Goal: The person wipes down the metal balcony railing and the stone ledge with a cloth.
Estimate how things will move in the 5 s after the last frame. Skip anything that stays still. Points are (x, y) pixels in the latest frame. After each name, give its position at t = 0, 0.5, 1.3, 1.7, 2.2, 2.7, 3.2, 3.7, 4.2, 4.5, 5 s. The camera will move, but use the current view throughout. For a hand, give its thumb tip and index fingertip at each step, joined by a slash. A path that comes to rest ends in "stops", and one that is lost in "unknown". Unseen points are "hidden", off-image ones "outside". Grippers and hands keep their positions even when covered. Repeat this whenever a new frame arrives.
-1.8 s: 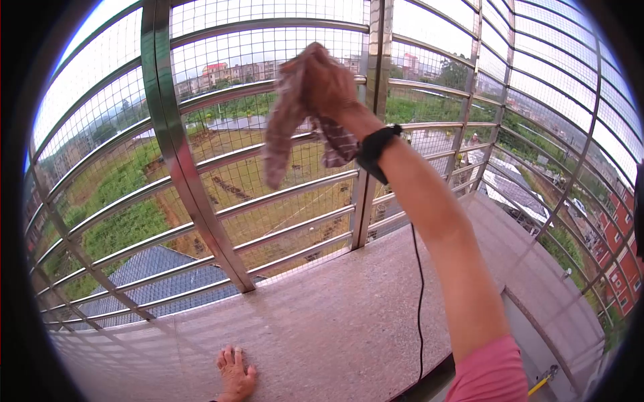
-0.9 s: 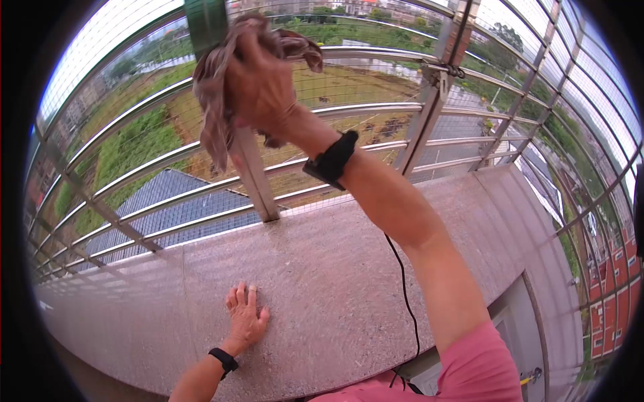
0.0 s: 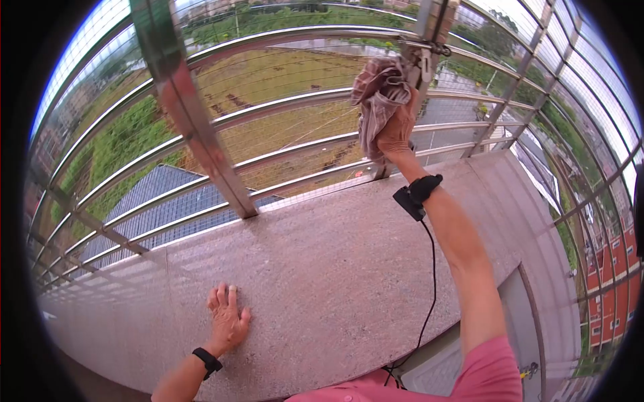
striped mauve cloth: (382, 100) (277, 163) (383, 168) (343, 185) (272, 217) (361, 185) (295, 200) (331, 141) (232, 185) (209, 141) outside
right hand: (374, 101)/(382, 88) (245, 173)/(244, 157) (373, 162)/(372, 154) (320, 174)/(329, 164) (271, 200)/(274, 185) (363, 175)/(370, 178) (274, 200)/(287, 192) (332, 113)/(332, 108) (225, 189)/(220, 170) (201, 128)/(201, 101) unknown

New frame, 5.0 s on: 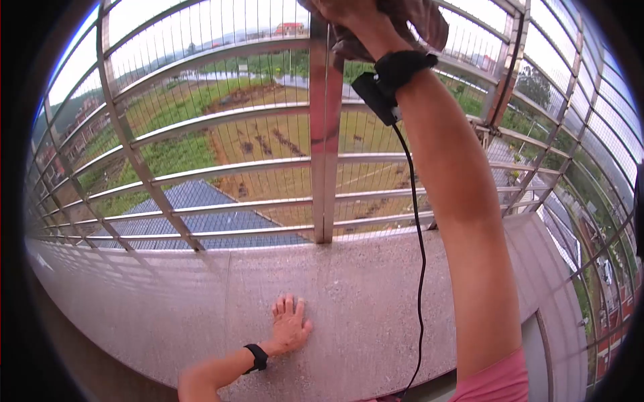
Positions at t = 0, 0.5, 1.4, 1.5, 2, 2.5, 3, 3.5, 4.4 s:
striped mauve cloth: (387, 22) (336, 151) (335, 244) (334, 245) (282, 235) (331, 2) (188, 44) (122, 91) (228, 71)
left hand: (308, 320)/(300, 298) (291, 314)/(285, 293) (207, 338)/(195, 316) stops
right hand: outside (313, 156)/(308, 144) (326, 256)/(326, 252) (321, 257)/(324, 255) (283, 210)/(282, 208) outside (156, 18)/(168, 4) (106, 85)/(104, 71) (211, 44)/(219, 27)

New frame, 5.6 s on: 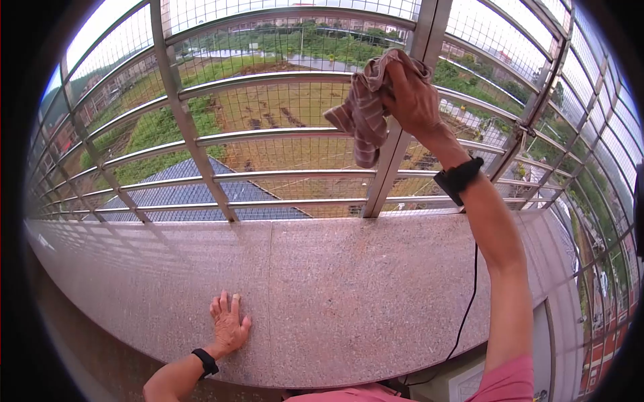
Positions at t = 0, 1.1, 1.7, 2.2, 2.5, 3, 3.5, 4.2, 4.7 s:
striped mauve cloth: (374, 100) (198, 147) (346, 133) (344, 178) (292, 179) (237, 183) (346, 210) (271, 200) (252, 203)
right hand: (380, 86)/(385, 62) (192, 143)/(191, 125) (346, 123)/(350, 101) (346, 183)/(343, 164) (289, 187)/(280, 169) (242, 191)/(232, 183) (357, 210)/(359, 203) (261, 206)/(268, 196) (265, 200)/(261, 197)

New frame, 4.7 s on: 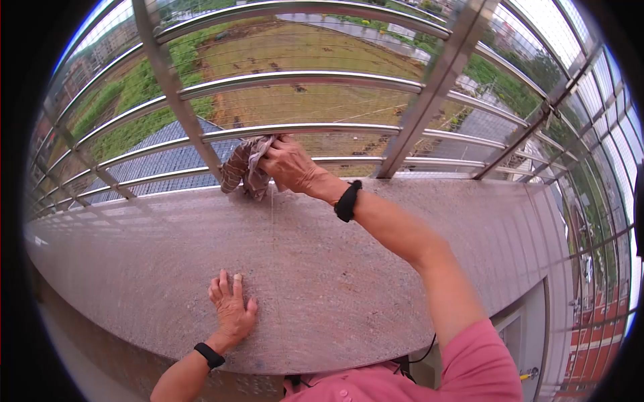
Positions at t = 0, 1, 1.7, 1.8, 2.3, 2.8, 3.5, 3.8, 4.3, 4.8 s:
striped mauve cloth: (252, 166) (298, 182) (219, 206) (222, 210) (237, 230) (131, 195) (96, 39) (78, 70) hidden hidden
left hand: (251, 300)/(237, 275) (250, 300)/(235, 274) (233, 288)/(223, 264) (215, 260)/(215, 249) (201, 221)/(207, 220) (103, 146)/(110, 143) unknown
right hand: (268, 161)/(262, 158) (273, 187)/(284, 199) (222, 228)/(236, 225) (225, 234)/(237, 230) (276, 224)/(272, 221) (306, 224)/(304, 220) (309, 226)/(307, 223) stops

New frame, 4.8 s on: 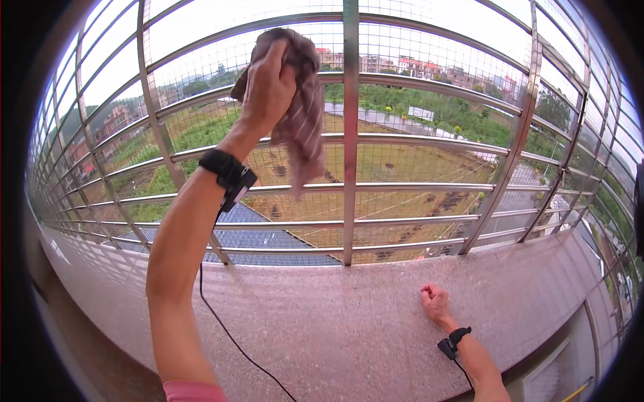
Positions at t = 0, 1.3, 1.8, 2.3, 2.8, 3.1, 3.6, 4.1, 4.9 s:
striped mauve cloth: (290, 95) (178, 108) (190, 129) (322, 148) (216, 169) (188, 172) (278, 173) (298, 200) (229, 207)
left hand: (289, 59)/(286, 35) (158, 68)/(152, 55) (189, 115)/(180, 106) (336, 141)/(335, 117) (216, 158)/(209, 141) (190, 159)/(182, 147) (287, 160)/(266, 145) (302, 201)/(310, 187) (231, 185)/(216, 178)

